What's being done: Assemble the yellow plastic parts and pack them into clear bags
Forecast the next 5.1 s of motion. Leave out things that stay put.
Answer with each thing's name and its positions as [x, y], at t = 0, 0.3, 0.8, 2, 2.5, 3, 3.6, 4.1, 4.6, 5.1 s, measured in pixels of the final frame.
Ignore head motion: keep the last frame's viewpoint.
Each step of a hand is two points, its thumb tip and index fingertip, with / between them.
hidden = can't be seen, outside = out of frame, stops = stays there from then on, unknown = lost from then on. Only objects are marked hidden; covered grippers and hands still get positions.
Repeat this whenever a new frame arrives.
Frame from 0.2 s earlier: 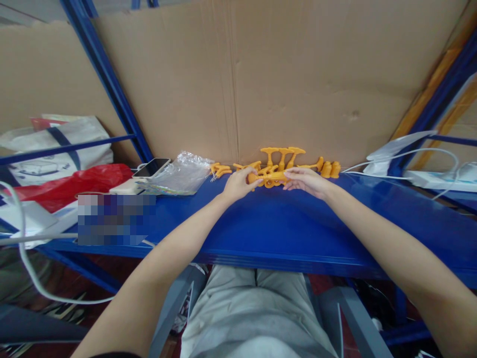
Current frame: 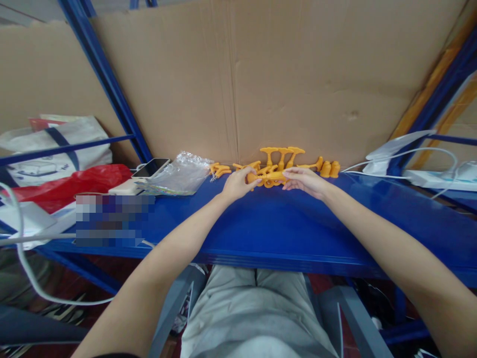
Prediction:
yellow T-handle with metal screw: hidden hidden hidden [214, 172] [218, 165] [222, 168] [226, 171] [234, 167] [246, 176] [246, 177]
yellow plastic corkscrew sleeve: hidden hidden hidden hidden hidden [334, 167] [333, 169] [331, 170] [283, 175] [283, 175]
left hand: [259, 180]/[255, 175] [258, 180]/[255, 176] [248, 173]/[247, 162] [221, 180]/[224, 178] [219, 165]/[221, 163] [228, 168]/[225, 175] [229, 175]/[227, 177] [236, 170]/[232, 167] [249, 179]/[247, 173] [249, 180]/[247, 175]
right hand: [279, 174]/[280, 174] [280, 174]/[280, 174] [285, 167]/[288, 168] [270, 173]/[267, 166] [319, 154]/[316, 149] [332, 169]/[329, 160] [331, 168]/[333, 166] [325, 179]/[327, 172] [283, 179]/[276, 173] [281, 180]/[274, 173]

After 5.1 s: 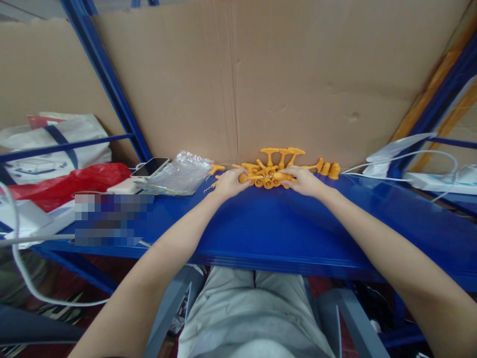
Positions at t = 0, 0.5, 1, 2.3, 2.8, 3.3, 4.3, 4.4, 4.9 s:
yellow plastic corkscrew sleeve: [282, 176] [276, 177] [274, 176] stops
right hand: [281, 180]/[274, 174] [274, 182]/[266, 174] [278, 181]/[277, 173] [277, 174]/[280, 178] [276, 166]/[282, 180] [277, 166]/[282, 179] [277, 175]/[278, 175] stops

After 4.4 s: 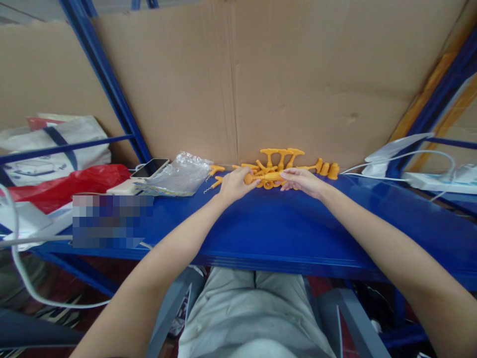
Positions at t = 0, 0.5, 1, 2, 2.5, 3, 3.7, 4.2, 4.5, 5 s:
yellow T-handle with metal screw: [250, 178] [250, 179] [272, 152] [254, 163] stops
yellow plastic corkscrew sleeve: [272, 176] [272, 176] [293, 153] [270, 172] [269, 172] [269, 172] [269, 172] [269, 172] [269, 172] hidden
yellow T-handle with metal screw: [217, 182] [217, 182] [217, 182] [222, 183] [223, 184] [223, 185] [226, 183] [233, 174] [238, 176] [243, 179]
yellow plastic corkscrew sleeve: hidden hidden hidden [325, 169] [325, 169] [325, 170] [329, 171] [332, 172] [303, 166] [283, 177]
left hand: [255, 180]/[251, 175] [256, 180]/[251, 174] [223, 181]/[223, 175] [223, 187]/[227, 186] [221, 186]/[229, 184] [220, 187]/[228, 184] [222, 184]/[228, 184] [232, 178]/[237, 173] [239, 179]/[242, 173] [243, 181]/[246, 176]
right hand: [277, 175]/[278, 176] [276, 174]/[277, 174] [288, 158]/[293, 150] [273, 165]/[268, 157] unknown

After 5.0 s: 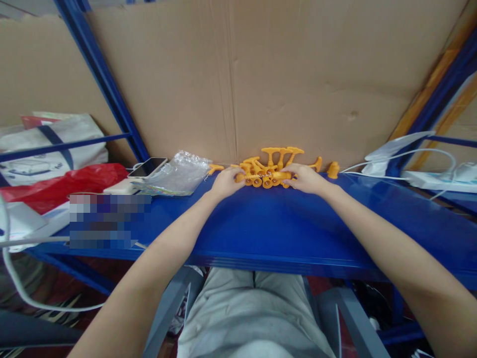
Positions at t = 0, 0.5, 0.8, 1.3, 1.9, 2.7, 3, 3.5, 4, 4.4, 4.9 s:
yellow plastic corkscrew sleeve: [282, 176] [283, 176] [278, 177] [277, 176] [275, 177] stops
left hand: [242, 180]/[245, 175] [243, 180]/[246, 175] [248, 181]/[250, 176] [250, 182]/[252, 177] [248, 182]/[251, 178] [249, 180]/[251, 175] [249, 181]/[251, 176] [255, 180]/[251, 176] stops
right hand: [283, 180]/[277, 175] [284, 179]/[279, 175] [279, 180]/[273, 175] [279, 179]/[270, 173] [276, 180]/[269, 171] [278, 168]/[280, 174] [278, 180]/[279, 173] [277, 163]/[281, 183] [276, 178]/[275, 176] [275, 167]/[277, 180] [276, 175]/[280, 178]

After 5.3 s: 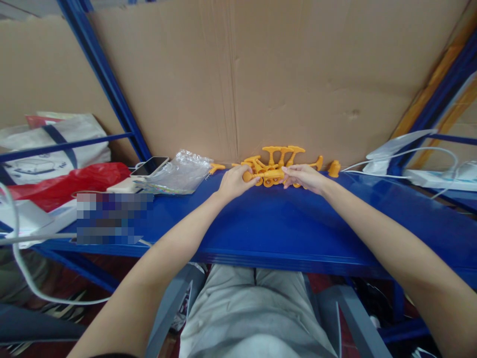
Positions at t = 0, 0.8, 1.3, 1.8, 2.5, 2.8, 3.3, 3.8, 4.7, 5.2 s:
yellow T-handle with metal screw: [250, 176] [250, 177] [251, 178] [252, 177] [290, 157] [288, 162] [284, 173] [284, 173] [284, 173] hidden
yellow plastic corkscrew sleeve: [274, 174] [274, 174] [276, 174] [276, 174] [309, 159] [302, 166] [297, 176] [297, 179] [297, 179] hidden
yellow T-handle with metal screw: [215, 167] [215, 167] [215, 167] [215, 167] [215, 167] [217, 169] [224, 172] [222, 165] [226, 165] [241, 174]
yellow plastic corkscrew sleeve: [335, 168] [335, 168] [335, 168] [335, 168] [335, 168] [335, 168] [335, 168] [334, 168] [341, 152] [286, 172]
left hand: [256, 178]/[250, 175] [257, 178]/[251, 175] [257, 178]/[252, 174] [258, 178]/[253, 173] [219, 179]/[216, 173] [219, 180]/[216, 177] [220, 175]/[224, 175] [222, 167]/[224, 164] [227, 170]/[226, 169] [243, 176]/[244, 170]
right hand: [276, 169]/[280, 176] [274, 165]/[281, 179] [277, 164]/[280, 174] [279, 164]/[282, 175] [303, 155]/[314, 158] [292, 167]/[303, 164] [289, 173]/[292, 174] [334, 172]/[336, 163] [336, 158]/[336, 153] [286, 177]/[279, 171]

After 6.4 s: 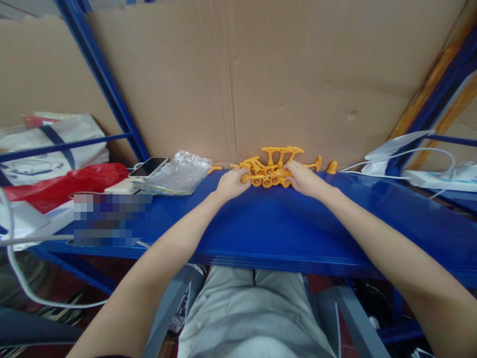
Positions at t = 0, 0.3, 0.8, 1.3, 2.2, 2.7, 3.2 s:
yellow plastic corkscrew sleeve: [283, 173] [284, 174] [278, 177] [276, 176] stops
right hand: [286, 178]/[280, 174] [286, 178]/[279, 174] [279, 180]/[273, 177] [279, 180]/[276, 169] [279, 180]/[281, 174] [280, 161]/[280, 184] [278, 179]/[280, 175]

